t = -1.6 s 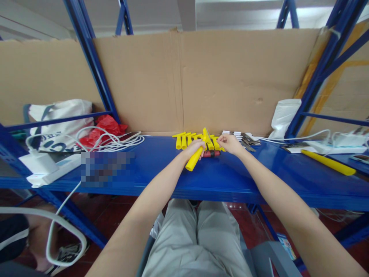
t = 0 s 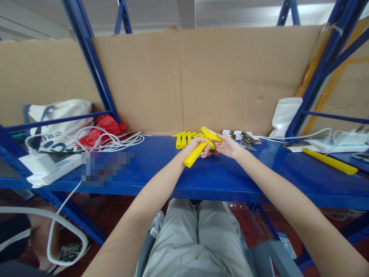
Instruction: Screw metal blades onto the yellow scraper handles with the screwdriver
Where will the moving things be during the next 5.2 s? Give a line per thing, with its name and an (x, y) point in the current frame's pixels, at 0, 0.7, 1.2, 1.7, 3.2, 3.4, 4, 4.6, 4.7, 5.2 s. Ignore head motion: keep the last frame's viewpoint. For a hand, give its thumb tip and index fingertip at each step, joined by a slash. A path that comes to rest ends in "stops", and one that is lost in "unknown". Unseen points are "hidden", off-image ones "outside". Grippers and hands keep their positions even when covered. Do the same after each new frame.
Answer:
red and black screwdriver: (206, 154) (206, 154) (206, 154) (206, 154) (209, 145) (221, 138) (229, 128) stops
left hand: (208, 140)/(207, 144) (206, 140)/(211, 140) (202, 140)/(206, 137) (204, 140)/(204, 138) unknown
right hand: (216, 134)/(213, 139) (218, 135)/(216, 137) (240, 137)/(237, 134) (233, 133)/(232, 137) (217, 140)/(222, 142) (228, 123)/(234, 130) (245, 115)/(247, 124) stops

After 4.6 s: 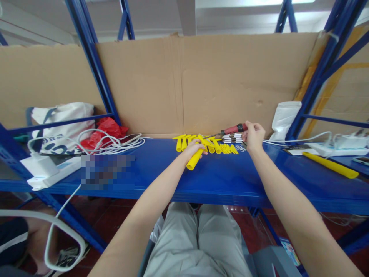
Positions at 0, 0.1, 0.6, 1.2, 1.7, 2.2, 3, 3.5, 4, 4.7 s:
left hand: (205, 148)/(205, 140) (205, 148)/(204, 140) (204, 148)/(204, 140) (204, 148)/(204, 140) (205, 149)/(203, 140) (203, 149)/(202, 138) (201, 147)/(200, 135) stops
right hand: (247, 118)/(249, 127) (247, 118)/(249, 127) (245, 118)/(249, 126) (245, 119)/(249, 127) (244, 119)/(247, 126) (243, 120)/(242, 127) (242, 120)/(244, 125) (241, 119)/(241, 127) stops

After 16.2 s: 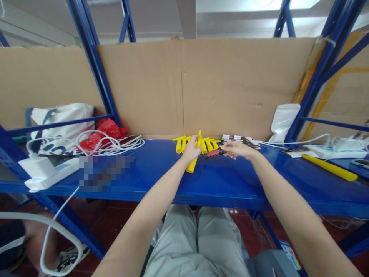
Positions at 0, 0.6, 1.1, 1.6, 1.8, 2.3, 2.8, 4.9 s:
red and black screwdriver: (213, 153) (206, 159) stops
left hand: (199, 148)/(201, 137) (206, 152)/(213, 139) (207, 153)/(214, 140) (207, 152)/(213, 139) (205, 151)/(210, 137) stops
right hand: (218, 147)/(223, 150) (213, 141)/(214, 142) (213, 141)/(217, 143) (214, 141)/(217, 142) (214, 141)/(217, 142) (227, 143)/(226, 143) (247, 148)/(248, 147) (246, 145)/(243, 149)

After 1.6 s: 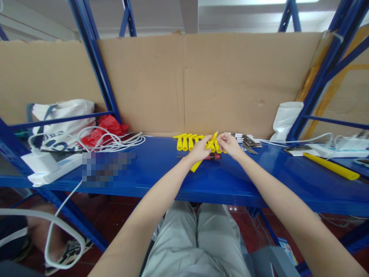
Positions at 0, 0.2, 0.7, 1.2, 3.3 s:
right hand: (215, 139)/(218, 140) (215, 139)/(219, 140) (228, 140)/(227, 141) (248, 147)/(249, 145) (247, 143)/(244, 147)

